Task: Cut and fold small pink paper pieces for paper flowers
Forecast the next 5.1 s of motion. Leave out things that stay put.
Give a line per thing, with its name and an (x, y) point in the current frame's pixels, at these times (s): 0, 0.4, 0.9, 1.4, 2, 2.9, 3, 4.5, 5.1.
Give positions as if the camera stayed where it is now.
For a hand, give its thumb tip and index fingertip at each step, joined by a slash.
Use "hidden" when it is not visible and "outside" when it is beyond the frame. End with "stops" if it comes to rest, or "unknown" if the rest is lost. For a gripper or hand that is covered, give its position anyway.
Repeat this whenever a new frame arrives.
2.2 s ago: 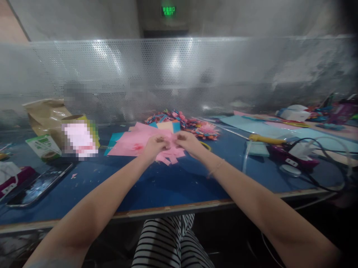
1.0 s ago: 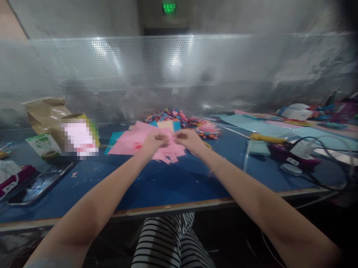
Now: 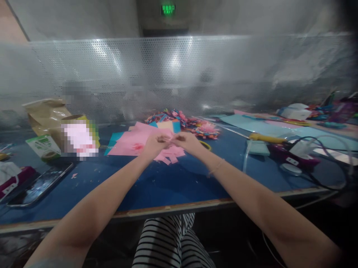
left hand: (174, 143)/(170, 139) (170, 142)/(169, 142) (171, 141)/(170, 141) (169, 140)/(167, 142) (169, 140)/(168, 142) (170, 139)/(169, 141) (169, 140)/(169, 141) (172, 140)/(168, 138) (168, 136)/(168, 135)
right hand: (172, 142)/(172, 143) (173, 141)/(174, 142) (173, 140)/(174, 142) (175, 139)/(175, 141) (173, 140)/(173, 140) (173, 138)/(174, 140) (173, 138)/(174, 141) (175, 140)/(175, 137) (181, 136)/(175, 135)

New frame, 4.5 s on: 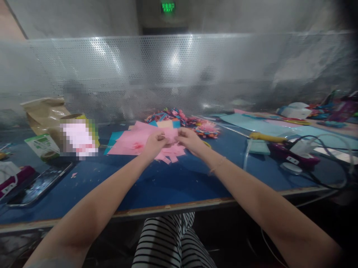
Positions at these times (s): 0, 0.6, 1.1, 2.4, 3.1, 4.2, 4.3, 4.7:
right hand: (175, 139)/(175, 136) (181, 135)/(175, 134) (180, 136)/(174, 135) (176, 140)/(177, 137) stops

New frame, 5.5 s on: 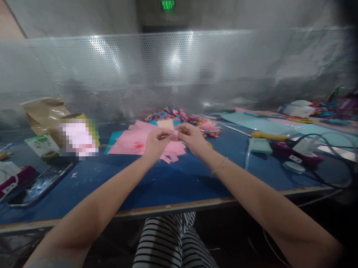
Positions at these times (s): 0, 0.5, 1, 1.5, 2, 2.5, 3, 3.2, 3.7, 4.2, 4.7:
right hand: (175, 134)/(175, 130) (176, 137)/(174, 132) (176, 139)/(175, 135) (179, 139)/(174, 137) (175, 139)/(178, 133) (175, 138)/(177, 133) (178, 138)/(175, 135) (178, 137)/(175, 136) (177, 137)/(176, 139) (178, 139)/(177, 138) (179, 136)/(175, 131)

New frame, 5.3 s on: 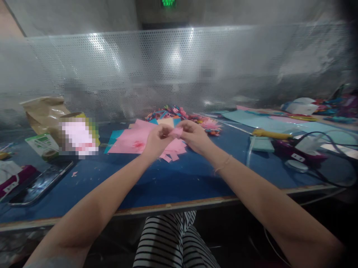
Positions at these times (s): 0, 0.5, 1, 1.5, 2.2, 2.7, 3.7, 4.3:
left hand: (178, 136)/(174, 132) (173, 134)/(173, 129) (173, 133)/(170, 130) (174, 134)/(173, 136) (173, 132)/(172, 133) (173, 134)/(170, 137) (174, 135)/(172, 137) (174, 137)/(173, 137)
right hand: (176, 134)/(177, 128) (178, 134)/(178, 128) (177, 133)/(178, 129) (176, 139)/(174, 129) (174, 131)/(177, 133) (175, 132)/(176, 134) (176, 134)/(179, 138) (175, 135)/(178, 139)

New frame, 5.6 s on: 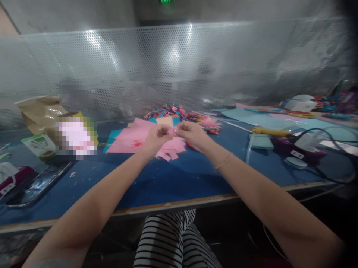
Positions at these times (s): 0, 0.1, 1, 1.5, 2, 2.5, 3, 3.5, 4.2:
left hand: (174, 136)/(171, 132) (173, 135)/(170, 131) (172, 135)/(172, 133) (172, 131)/(172, 131) (170, 132)/(171, 135) (173, 136)/(168, 134) (172, 133)/(169, 132) (170, 134)/(163, 132) (171, 132)/(169, 134)
right hand: (174, 132)/(176, 131) (175, 129)/(178, 130) (173, 132)/(175, 126) (175, 128)/(178, 129) (174, 131)/(176, 131) (175, 131)/(173, 124) (176, 135)/(173, 125) (177, 134)/(177, 127) (177, 132)/(175, 130)

